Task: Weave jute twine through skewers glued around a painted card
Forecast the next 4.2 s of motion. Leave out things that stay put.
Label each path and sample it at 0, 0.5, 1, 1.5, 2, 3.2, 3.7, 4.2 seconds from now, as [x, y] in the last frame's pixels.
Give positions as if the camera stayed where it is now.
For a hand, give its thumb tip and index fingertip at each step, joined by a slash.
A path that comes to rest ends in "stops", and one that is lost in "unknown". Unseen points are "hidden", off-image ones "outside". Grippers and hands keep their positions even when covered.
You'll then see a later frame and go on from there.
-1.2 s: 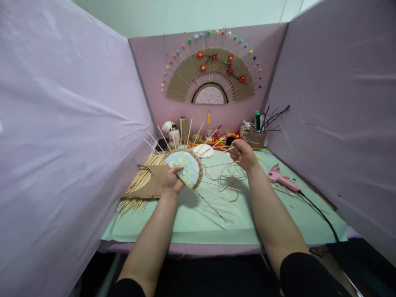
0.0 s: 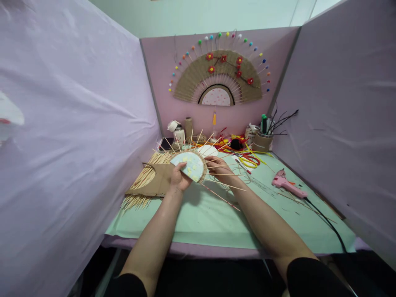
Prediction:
painted semicircular card with skewers: [189, 164] [193, 163] [189, 163] [188, 161] [184, 161] [181, 161] [180, 158] [179, 158]
left hand: [188, 163]/[189, 155] [196, 166]/[195, 156] [193, 165]/[191, 155] [190, 164]/[193, 154] [186, 163]/[185, 153] [184, 161]/[183, 154] [192, 163]/[193, 153] [192, 162]/[193, 152]
right hand: [205, 162]/[204, 160] [207, 158]/[207, 157] [206, 162]/[205, 160] [206, 164]/[209, 166] [211, 165]/[210, 165] [204, 191]/[204, 193] [204, 168]/[201, 163] [203, 172]/[202, 171]

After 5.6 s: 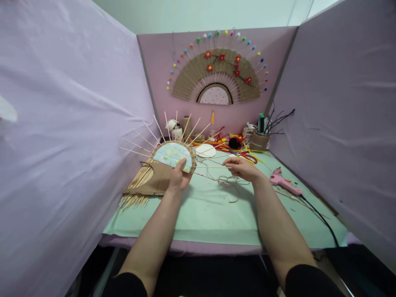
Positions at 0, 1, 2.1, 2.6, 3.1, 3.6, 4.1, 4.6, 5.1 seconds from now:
painted semicircular card with skewers: [174, 155] [183, 157] [173, 156] [191, 160] [193, 162] [195, 163] [194, 163] [191, 162] [186, 159]
strand of jute twine: [225, 178] [220, 177] [213, 176] [220, 177] [227, 177] [226, 175] [227, 176] [229, 176] [230, 178]
left hand: [187, 158]/[185, 151] [191, 158]/[196, 157] [184, 156]/[182, 152] [201, 164]/[199, 156] [205, 165]/[204, 161] [206, 167]/[207, 166] [205, 168]/[205, 167] [203, 167]/[204, 164] [197, 163]/[197, 161]
right hand: [225, 165]/[224, 165] [204, 196]/[205, 198] [211, 203]/[212, 202] unknown

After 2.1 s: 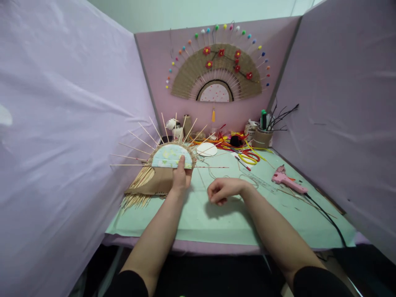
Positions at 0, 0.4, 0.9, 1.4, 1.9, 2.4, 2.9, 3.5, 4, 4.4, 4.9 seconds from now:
painted semicircular card with skewers: [173, 156] [191, 159] [193, 161] [196, 163] [194, 162] [191, 161] [186, 159] [187, 158] [200, 166] [197, 163] [188, 159]
strand of jute twine: [213, 176] [221, 176] [229, 176] stops
left hand: [184, 155]/[181, 152] [201, 163]/[199, 155] [205, 164]/[204, 160] [206, 166]/[208, 165] [206, 167]/[206, 166] [203, 166]/[204, 164] [197, 163]/[197, 160] [197, 163]/[197, 161] [209, 172]/[212, 170] [206, 171]/[212, 169] [197, 163]/[201, 160]

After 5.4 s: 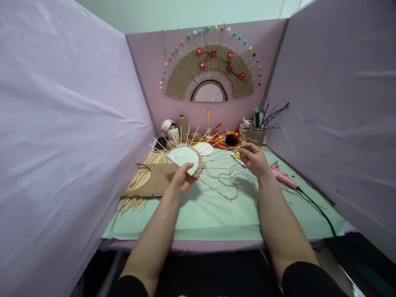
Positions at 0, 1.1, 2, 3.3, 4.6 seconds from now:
painted semicircular card with skewers: [185, 159] [199, 165] [191, 163] [206, 171] [199, 169]
left hand: [194, 164]/[197, 161] [203, 177]/[212, 166] [195, 171]/[202, 161] [205, 184]/[219, 173] [198, 177]/[207, 163]
right hand: [240, 150]/[242, 148] [227, 151]/[228, 153] [231, 152]/[231, 151] [226, 152]/[227, 155] [231, 150]/[232, 152]

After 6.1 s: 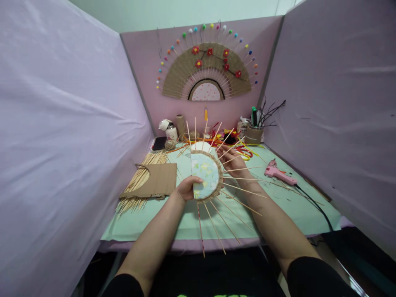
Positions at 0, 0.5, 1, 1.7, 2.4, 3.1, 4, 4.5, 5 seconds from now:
painted semicircular card with skewers: [205, 175] [205, 179] [203, 177] [204, 180] [202, 181] [204, 186] [202, 185] [201, 187] [199, 190]
left hand: [202, 181]/[214, 170] [201, 179]/[212, 168] [199, 177]/[211, 168] [200, 180]/[214, 171] [197, 168]/[209, 168] [204, 181]/[211, 174] [201, 179]/[209, 173] [200, 179]/[210, 176] [198, 172]/[207, 172]
right hand: [221, 151]/[224, 146] [218, 154]/[219, 148] [234, 146]/[235, 144] [237, 145]/[240, 141] [207, 167]/[205, 157] [213, 158]/[212, 151] [208, 171]/[205, 163] [210, 166]/[208, 167] [210, 164]/[210, 166]

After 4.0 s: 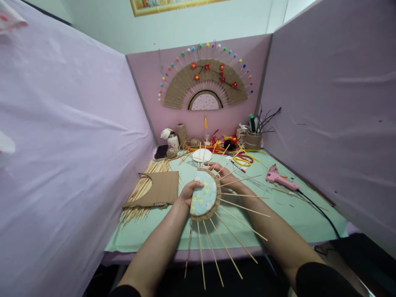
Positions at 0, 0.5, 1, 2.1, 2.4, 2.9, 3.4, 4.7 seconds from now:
painted semicircular card with skewers: [204, 193] [203, 195] [201, 198] [204, 199] [205, 201] [205, 201] [205, 201] [211, 205]
left hand: [202, 187]/[211, 181] [202, 187]/[212, 183] [199, 179]/[208, 180] [205, 182]/[216, 184] [206, 184]/[215, 187] [206, 183]/[215, 185] [204, 177]/[215, 176] [214, 183]/[222, 182]
right hand: [209, 179]/[206, 171] [211, 174]/[210, 175] [211, 172]/[212, 174] [237, 154]/[237, 151] [242, 152]/[244, 148] [206, 173]/[205, 163] [210, 168]/[210, 159] [231, 150]/[230, 147]

